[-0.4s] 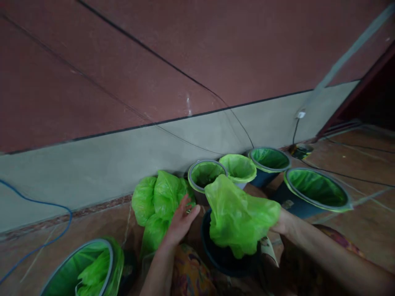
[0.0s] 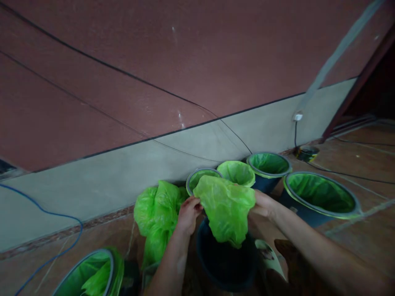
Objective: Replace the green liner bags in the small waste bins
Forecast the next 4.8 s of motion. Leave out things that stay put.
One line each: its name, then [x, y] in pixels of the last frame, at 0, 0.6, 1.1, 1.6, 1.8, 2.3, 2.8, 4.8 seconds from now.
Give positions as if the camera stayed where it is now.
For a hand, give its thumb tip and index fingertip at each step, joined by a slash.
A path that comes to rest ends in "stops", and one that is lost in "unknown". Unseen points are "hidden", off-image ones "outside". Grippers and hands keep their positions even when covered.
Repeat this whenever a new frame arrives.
green plastic liner bag: [225, 206] [210, 202] [204, 199] [210, 200] [211, 197] [230, 191] [228, 207] [225, 195]
left hand: [201, 201]/[199, 203] [170, 194]/[170, 197] [174, 194]/[170, 195] [169, 198]/[162, 192] [170, 198]/[166, 196] [199, 201]/[201, 199] [211, 206]/[215, 203] [182, 201]/[182, 196]
right hand: [233, 188]/[229, 194] [238, 181]/[240, 182] [231, 199]/[229, 193] [255, 179]/[252, 178] [261, 177]/[259, 176] [212, 204]/[209, 189] [233, 177]/[230, 176] [274, 167]/[278, 169]

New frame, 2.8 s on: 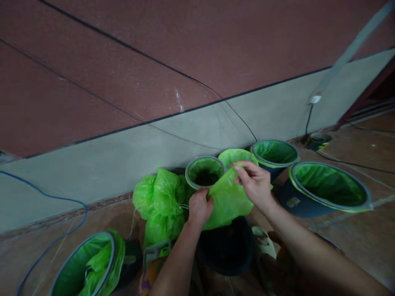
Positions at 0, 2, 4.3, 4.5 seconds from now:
green plastic liner bag: [227, 200] [225, 187] [228, 193] [227, 194]
left hand: [209, 197]/[214, 194] [177, 192]/[177, 187] [180, 192]/[179, 189] [177, 191]/[177, 190]
right hand: [235, 167]/[233, 167] [283, 157]/[288, 160] unknown

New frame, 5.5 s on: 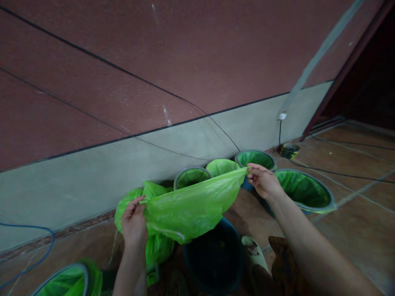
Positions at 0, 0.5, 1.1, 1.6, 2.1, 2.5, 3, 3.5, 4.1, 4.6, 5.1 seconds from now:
green plastic liner bag: [193, 207] [194, 208] [205, 207] [226, 204] [228, 199] [236, 193] [222, 195] [227, 196] [218, 197] [211, 198] [212, 210]
left hand: [145, 204]/[144, 198] [148, 200]/[148, 199] [166, 198]/[165, 192] [203, 201]/[198, 184] [196, 212]/[200, 200] [180, 215]/[185, 204] [168, 201]/[167, 199] [177, 211]/[177, 209] [166, 202]/[161, 193] [178, 200]/[161, 183] [207, 204]/[198, 182]

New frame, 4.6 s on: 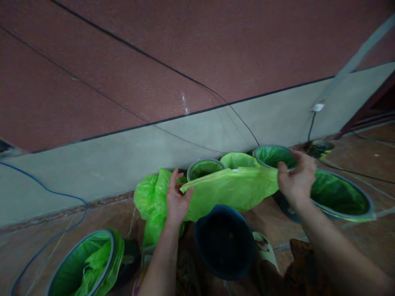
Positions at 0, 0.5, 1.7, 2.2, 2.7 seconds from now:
green plastic liner bag: [227, 188] [228, 199] [245, 189] [259, 185] [262, 195]
left hand: [193, 187]/[178, 169] [222, 194]/[214, 171] [187, 194]/[190, 191] [177, 191]/[180, 193] [239, 218]/[232, 200]
right hand: [276, 166]/[281, 157] [220, 186]/[218, 189] [277, 156]/[278, 158] [284, 156]/[285, 159] [212, 200]/[210, 201]

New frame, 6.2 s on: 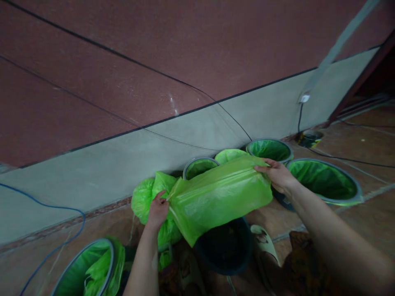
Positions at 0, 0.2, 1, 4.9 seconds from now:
green plastic liner bag: [217, 197] [215, 193] [213, 183] [223, 229]
left hand: [169, 203]/[167, 191] [167, 199]/[166, 190] [178, 208]/[180, 193] [218, 219]/[218, 221]
right hand: [253, 167]/[253, 163] [256, 164]/[257, 158] [259, 178]/[252, 169] [232, 219]/[229, 220]

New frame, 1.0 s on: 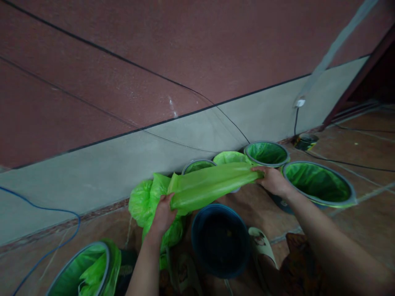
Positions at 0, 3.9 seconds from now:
green plastic liner bag: [211, 185] [221, 232]
left hand: [176, 211]/[178, 195] [216, 221]/[216, 224]
right hand: [256, 180]/[250, 172] [230, 221]/[227, 223]

